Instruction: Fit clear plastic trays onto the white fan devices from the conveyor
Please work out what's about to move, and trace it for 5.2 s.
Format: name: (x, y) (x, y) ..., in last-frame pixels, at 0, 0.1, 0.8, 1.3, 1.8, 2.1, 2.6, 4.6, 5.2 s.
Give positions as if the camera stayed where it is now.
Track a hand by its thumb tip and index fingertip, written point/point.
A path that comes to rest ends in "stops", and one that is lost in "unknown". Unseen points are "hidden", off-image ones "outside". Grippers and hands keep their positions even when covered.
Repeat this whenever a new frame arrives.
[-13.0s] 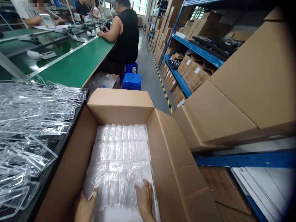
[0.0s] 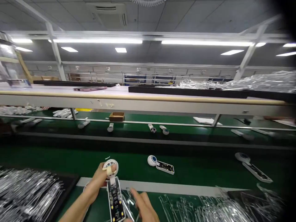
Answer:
white handheld fan: (114, 190) hidden hidden (98, 206) (106, 149) (45, 150) stops
white handheld fan: (161, 165) (161, 165) (161, 165) (161, 165) (161, 165) (131, 157) (123, 151) (119, 190) (107, 158)
clear plastic tray: (129, 205) (127, 208) hidden (113, 207) (107, 155) (45, 153) stops
clear plastic tray: hidden hidden hidden hidden (123, 199) (120, 200) (141, 198) (133, 190) (109, 162)
left hand: (116, 164)/(111, 164) (118, 168)/(113, 167) (115, 191)/(116, 179) (118, 195)/(117, 190) (106, 152)/(98, 152) (125, 154)/(121, 157) (125, 150)/(120, 146) unknown
right hand: (128, 211)/(129, 187) (121, 213)/(125, 185) outside/(121, 190) (135, 185)/(127, 201) (134, 203)/(132, 200) (128, 208)/(124, 189) (151, 212)/(144, 204) (148, 174)/(137, 187) outside

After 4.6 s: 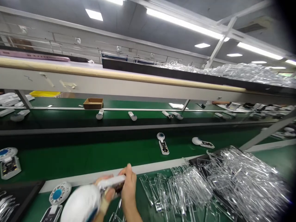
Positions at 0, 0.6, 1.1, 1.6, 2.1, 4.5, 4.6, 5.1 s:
white handheld fan: (95, 195) outside stops
white handheld fan: (55, 205) (55, 205) (43, 220) (68, 202) (86, 193) (62, 149) stops
white handheld fan: (163, 144) (163, 144) (163, 144) (163, 144) (163, 144) (125, 151) (124, 155) (115, 171)
clear plastic tray: (113, 184) (83, 158) stops
clear plastic tray: hidden (115, 214) (114, 219) (104, 210) (93, 200) (63, 153) stops
clear plastic tray: hidden hidden hidden hidden hidden (126, 165) (124, 166) (122, 177)
right hand: (129, 163)/(119, 177) outside outside unknown

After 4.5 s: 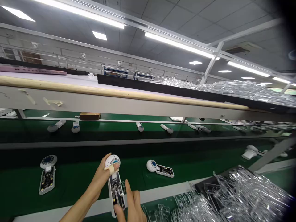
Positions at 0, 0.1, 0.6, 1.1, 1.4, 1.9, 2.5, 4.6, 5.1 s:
white handheld fan: (116, 183) (112, 194) outside hidden (73, 185) outside stops
white handheld fan: (160, 169) (160, 169) (160, 169) (160, 169) (160, 169) (160, 169) (160, 169) (160, 169) (112, 185)
white handheld fan: outside outside outside outside outside outside outside (47, 176) (42, 178)
clear plastic tray: (118, 197) (116, 199) (110, 220) outside (92, 183) hidden hidden hidden hidden
clear plastic tray: hidden hidden hidden hidden outside outside outside (50, 184) (41, 185)
left hand: (118, 161)/(111, 155) (118, 167)/(113, 160) (106, 193)/(107, 183) (108, 218)/(103, 206) (87, 170)/(88, 171) outside outside (50, 172)/(42, 168) unknown
right hand: (119, 199)/(125, 180) (115, 199)/(122, 180) outside/(113, 195) (125, 194)/(115, 213) (108, 202)/(103, 208) outside outside unknown

